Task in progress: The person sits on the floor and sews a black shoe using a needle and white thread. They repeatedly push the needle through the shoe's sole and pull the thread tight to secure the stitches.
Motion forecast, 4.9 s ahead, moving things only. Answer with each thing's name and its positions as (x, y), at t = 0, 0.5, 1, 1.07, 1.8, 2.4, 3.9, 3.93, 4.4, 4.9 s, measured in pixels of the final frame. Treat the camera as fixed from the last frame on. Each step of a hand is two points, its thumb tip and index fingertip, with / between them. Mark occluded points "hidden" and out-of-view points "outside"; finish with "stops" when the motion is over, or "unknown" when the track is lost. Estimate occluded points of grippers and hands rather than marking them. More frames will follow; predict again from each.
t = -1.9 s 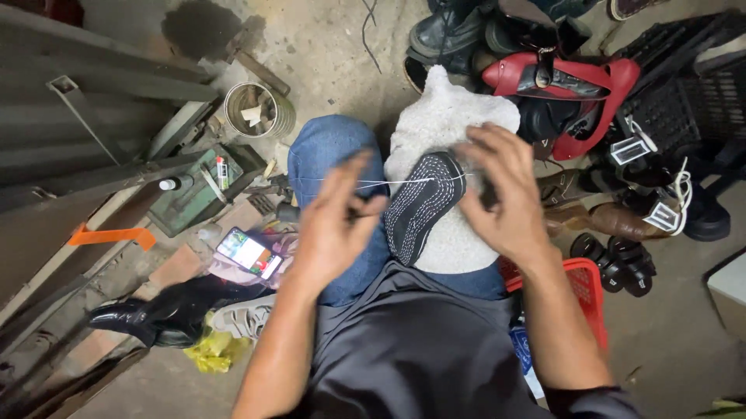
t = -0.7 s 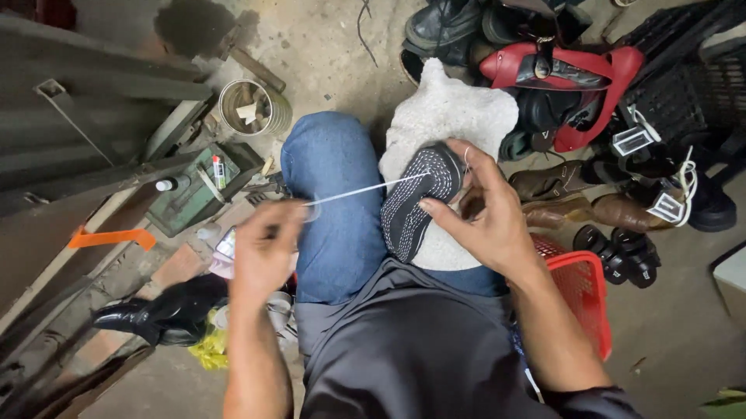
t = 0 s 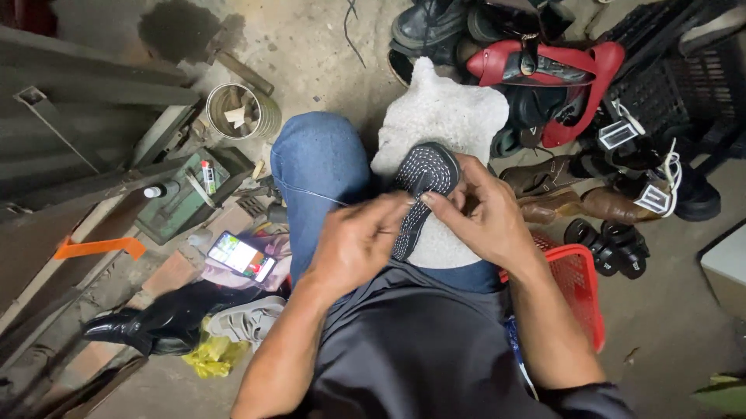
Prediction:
black shoe sole with white stitching: (420, 198) (421, 198) (424, 198) (427, 196) (442, 200) (432, 200) (394, 209) stops
sewing awl needle: (379, 233) (377, 233) (368, 187) (379, 192) (439, 196) (429, 193) (357, 184) (357, 184) (371, 181) (374, 181)
white thread: (321, 198) (323, 199) (302, 192) (302, 192) (302, 192) (302, 192) (366, 198) (369, 197) (389, 192) (405, 187)
left hand: (392, 214)/(405, 211) (384, 218)/(406, 203) (363, 207)/(371, 188) (369, 212)/(380, 193) (406, 224)/(442, 204) (396, 224)/(427, 203) (350, 187)/(365, 184) (351, 187)/(365, 184) (369, 182)/(376, 184) (372, 179)/(377, 183)
right hand: (429, 201)/(439, 166) (432, 201)/(460, 207) (447, 189)/(454, 203) (454, 187)/(456, 199) (459, 194)/(455, 195) (445, 196)/(455, 207) (432, 209)/(420, 215) (443, 209)/(427, 217) (407, 195)/(393, 186) (407, 197)/(397, 170)

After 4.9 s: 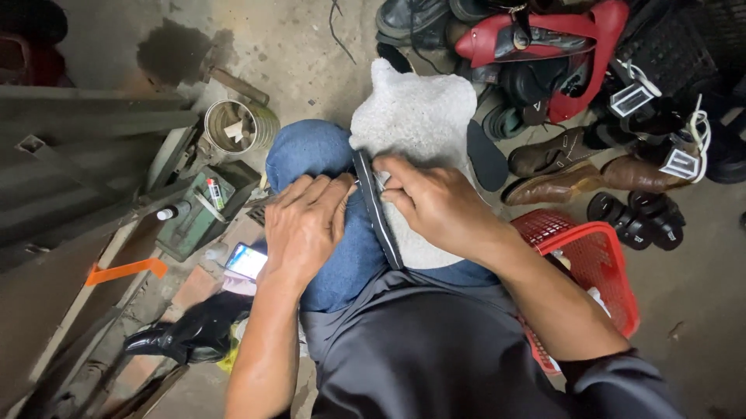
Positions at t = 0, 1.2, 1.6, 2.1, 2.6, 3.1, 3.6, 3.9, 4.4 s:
black shoe sole with white stitching: (377, 209) (369, 208) (374, 208) (386, 202) (390, 211) (388, 210) (400, 203) (396, 206) (395, 210)
sewing awl needle: (352, 184) (317, 202) (350, 244) (359, 182) (269, 205) (179, 227) (183, 215) (187, 207) (367, 201)
white thread: (385, 186) (326, 178) (312, 210) (364, 161) (284, 194) (313, 177) (292, 175) (309, 172) (301, 189)
left hand: (348, 183)/(356, 185) (331, 203)/(323, 202) (359, 232)/(358, 247) (361, 167)/(366, 165) (135, 249)/(140, 255) (203, 218)/(168, 197) (178, 215)/(176, 206) (261, 202)/(223, 168) (367, 191)/(379, 174)
right hand: (390, 195)/(376, 169) (398, 209)/(402, 165) (375, 196)/(382, 153) (397, 186)/(398, 164) (388, 182)/(395, 156) (393, 196)/(407, 168) (408, 186)/(433, 178) (398, 191)/(424, 178) (434, 185)/(442, 180)

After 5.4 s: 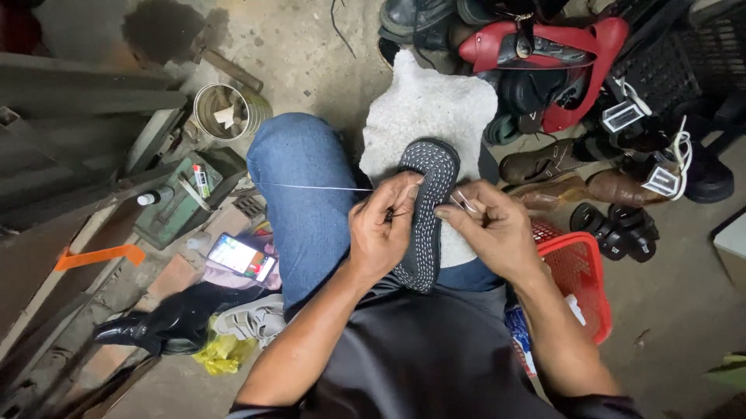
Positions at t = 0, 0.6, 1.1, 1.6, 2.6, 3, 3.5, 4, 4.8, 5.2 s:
black shoe sole with white stitching: (425, 214) (433, 202) (432, 207) (431, 208) (413, 242) (385, 253) (385, 253) (392, 257) (393, 239) (394, 240)
sewing awl needle: (396, 214) (390, 192) (429, 190) (424, 190) (382, 184) (341, 202) (357, 198) (362, 196) (332, 202) (319, 218)
white thread: (326, 187) (335, 181) (335, 183) (335, 183) (335, 183) (398, 189) (396, 194) (511, 224) (341, 187) (354, 190)
left hand: (413, 190)/(422, 184) (384, 214)/(393, 188) (395, 224)/(427, 202) (391, 223)/(423, 200) (356, 197)/(387, 191) (332, 210)/(349, 199) (354, 199)/(361, 204) (365, 199)/(358, 201) (369, 219)/(330, 211) (341, 221)/(323, 214)
right hand: (440, 212)/(449, 204) (445, 188)/(459, 184) (445, 204)/(454, 188) (444, 202)/(450, 189) (392, 207)/(412, 201) (452, 147)/(458, 134) (409, 202)/(398, 201) (403, 205)/(373, 169) (399, 237)/(407, 180) (391, 231)/(396, 170)

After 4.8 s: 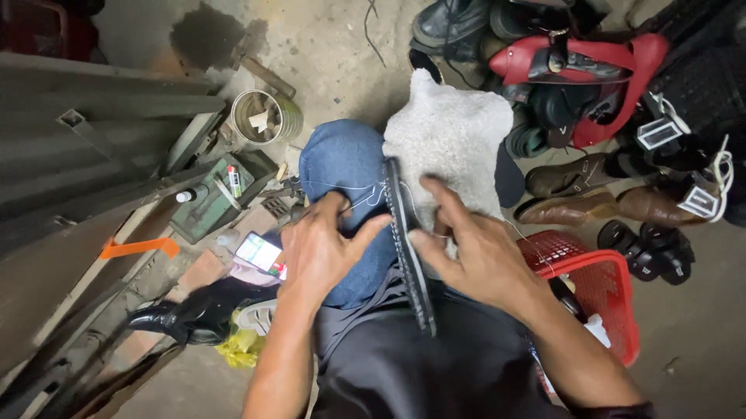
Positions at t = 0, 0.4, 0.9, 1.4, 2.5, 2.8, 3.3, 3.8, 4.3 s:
black shoe sole with white stitching: (408, 247) (409, 248) (408, 252) (423, 254) (403, 252) (403, 252) (408, 247) (406, 248) (514, 218)
sewing awl needle: (350, 207) (336, 223) (362, 215) (390, 206) (196, 263) (359, 208) (373, 221) (377, 235) (419, 242)
white thread: (359, 193) (371, 196) (374, 213) (385, 176) (357, 205) (367, 198) (416, 210) (328, 220) (330, 225)
left hand: (385, 225)/(347, 216) (357, 226)/(340, 219) (387, 246)/(375, 259) (372, 194)/(379, 178) (207, 244)/(189, 231) (369, 215)/(361, 178) (370, 209)/(382, 194) (374, 221)/(379, 211) (410, 223)/(414, 218)
right hand: (414, 245)/(424, 189) (406, 238)/(414, 178) (407, 240)/(408, 189) (427, 244)/(426, 193) (508, 193)/(524, 165) (408, 208)/(406, 201) (459, 202)/(456, 222) (435, 273)/(421, 235) (483, 236)/(479, 220)

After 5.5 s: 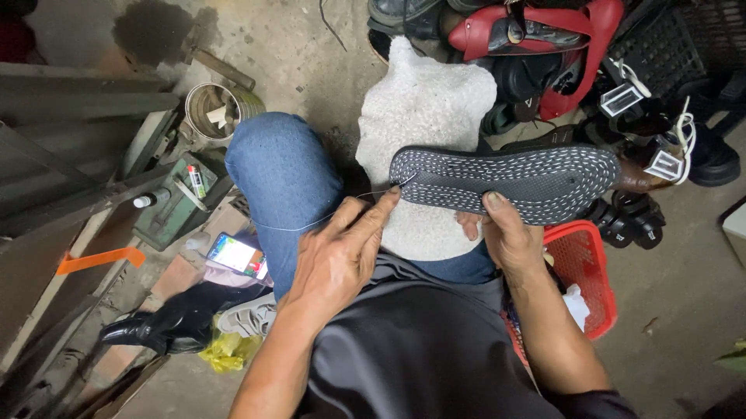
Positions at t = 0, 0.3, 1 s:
black shoe sole with white stitching: (505, 183) (505, 185) (456, 235)
sewing awl needle: (403, 183) (405, 185) (381, 179)
left hand: (379, 220)/(402, 198) (376, 219)/(403, 199) (364, 206)/(388, 184)
right hand: (493, 196)/(483, 189) (491, 201)/(480, 192) (427, 245)/(429, 212)

